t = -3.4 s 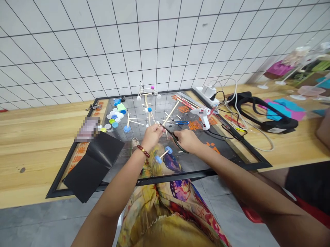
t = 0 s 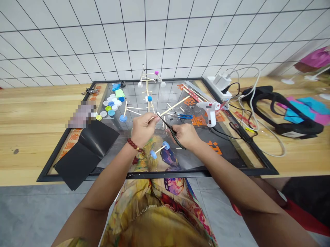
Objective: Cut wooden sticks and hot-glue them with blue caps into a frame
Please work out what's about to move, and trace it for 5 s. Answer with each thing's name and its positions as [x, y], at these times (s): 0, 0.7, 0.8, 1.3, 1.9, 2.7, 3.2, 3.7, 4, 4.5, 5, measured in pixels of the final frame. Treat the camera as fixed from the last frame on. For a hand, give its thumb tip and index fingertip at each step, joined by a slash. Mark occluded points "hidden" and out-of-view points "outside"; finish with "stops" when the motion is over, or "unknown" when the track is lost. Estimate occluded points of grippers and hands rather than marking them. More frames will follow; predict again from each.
black scissors: [172, 130] [173, 130] [174, 129] [178, 122] [183, 124] hidden hidden hidden hidden [186, 124] [186, 124]
long wooden stick: [175, 106] [176, 105] [175, 104] [168, 102] [172, 110] [166, 122] [165, 122] [169, 115] [170, 117] hidden hidden
pair of short wooden sticks: hidden hidden hidden hidden hidden hidden hidden [152, 121] [153, 122] [152, 120] [160, 111]
left hand: [158, 119]/[158, 122] [158, 119]/[157, 123] [161, 119]/[158, 125] [161, 118]/[164, 120] [158, 121]/[161, 122] [161, 128]/[163, 126] [161, 123]/[164, 122] [157, 112]/[158, 112] [155, 110]/[155, 111] [156, 109]/[154, 109] [160, 108]/[162, 106]
right hand: [166, 130]/[173, 135] [167, 131]/[173, 135] [169, 131]/[174, 134] [175, 128]/[184, 126] [182, 126]/[187, 123] [168, 125]/[165, 122] [167, 119]/[169, 122] [172, 117]/[170, 116] [168, 120]/[168, 120] [161, 132]/[162, 135] [164, 122]/[164, 129]

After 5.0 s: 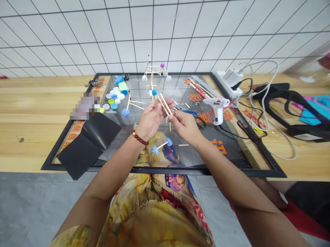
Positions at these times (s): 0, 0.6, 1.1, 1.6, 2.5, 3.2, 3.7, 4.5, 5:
black scissors: [196, 120] [196, 120] [196, 120] [196, 120] hidden [186, 117] [187, 106] [178, 115] [178, 120]
pair of short wooden sticks: [164, 105] [162, 111] [162, 114] [159, 113] [174, 128] [159, 108] [157, 107] [161, 112] [163, 114]
left hand: [165, 102]/[167, 100] [167, 108]/[165, 106] [168, 112]/[167, 111] [162, 110]/[162, 109] [184, 127]/[179, 127] [164, 107]/[163, 111] [161, 106]/[163, 107] [165, 114]/[162, 122] [165, 114]/[170, 116]
right hand: [168, 117]/[168, 124] [167, 123]/[171, 124] [172, 124]/[174, 122] [166, 127]/[170, 124] [174, 115]/[175, 120] [193, 122]/[191, 122] [187, 119]/[186, 108] [171, 124]/[180, 120] [169, 127]/[181, 131]

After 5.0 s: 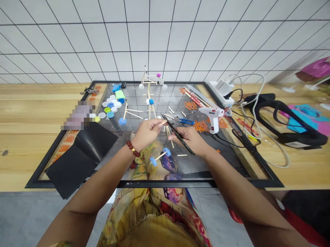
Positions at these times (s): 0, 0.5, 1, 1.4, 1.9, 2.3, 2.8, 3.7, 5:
left hand: [163, 124]/[168, 127] [163, 126]/[169, 130] [166, 127]/[170, 131] [167, 130]/[170, 134] [164, 127]/[166, 130] [161, 127]/[163, 129] [165, 128]/[166, 131] [171, 127]/[168, 131] [163, 123]/[162, 127]
right hand: [167, 138]/[178, 141] [169, 137]/[182, 141] [171, 136]/[178, 139] [174, 137]/[177, 138] [174, 137]/[180, 139] [169, 137]/[178, 143] [170, 137]/[177, 141] [175, 134]/[181, 133] [167, 138]/[180, 143]

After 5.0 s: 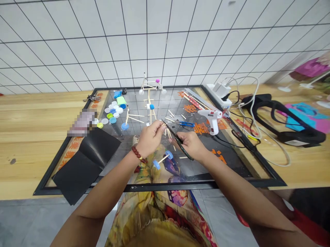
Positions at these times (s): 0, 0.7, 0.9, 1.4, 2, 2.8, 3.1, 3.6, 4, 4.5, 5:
pair of short wooden sticks: [161, 127] [165, 132] [170, 137] [164, 129] [163, 132] [157, 128] [161, 128] [159, 131] [158, 127] [161, 130] [162, 131]
left hand: [165, 127]/[164, 131] [173, 135]/[167, 140] [178, 138]/[170, 144] [167, 130]/[168, 134] [168, 127]/[165, 132] [165, 127]/[162, 128] [164, 128]/[162, 138] [160, 130]/[163, 132] [159, 127]/[162, 128] [162, 129]/[164, 129] [163, 131]/[164, 138]
right hand: [169, 141]/[182, 145] [176, 143]/[180, 142] [174, 144]/[177, 140] [174, 140]/[181, 143] [177, 140]/[181, 142] [170, 139]/[177, 144] [168, 140]/[175, 145] [167, 140]/[175, 145] [168, 139]/[176, 146] [169, 139]/[177, 145] [170, 143]/[174, 144]

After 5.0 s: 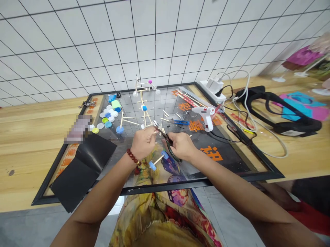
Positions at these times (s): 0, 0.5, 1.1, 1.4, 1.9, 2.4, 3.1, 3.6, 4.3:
black scissors: [168, 139] [167, 138] [168, 139] [168, 138] [169, 139] [169, 139] [170, 137] [169, 139] [179, 127]
left hand: [156, 132]/[158, 139] [152, 134]/[159, 133] [152, 136]/[159, 134] [151, 129]/[157, 128] [153, 132]/[159, 130] [156, 131]/[159, 133] [154, 131]/[159, 130] [156, 130]/[159, 132] [161, 128]/[163, 127]
right hand: [165, 143]/[169, 144] [163, 140]/[169, 142] [164, 140]/[169, 143] [163, 139]/[168, 144] [163, 138]/[170, 143] [162, 139]/[168, 143] [165, 137]/[171, 142] [161, 139]/[171, 145] [173, 128]/[182, 133]

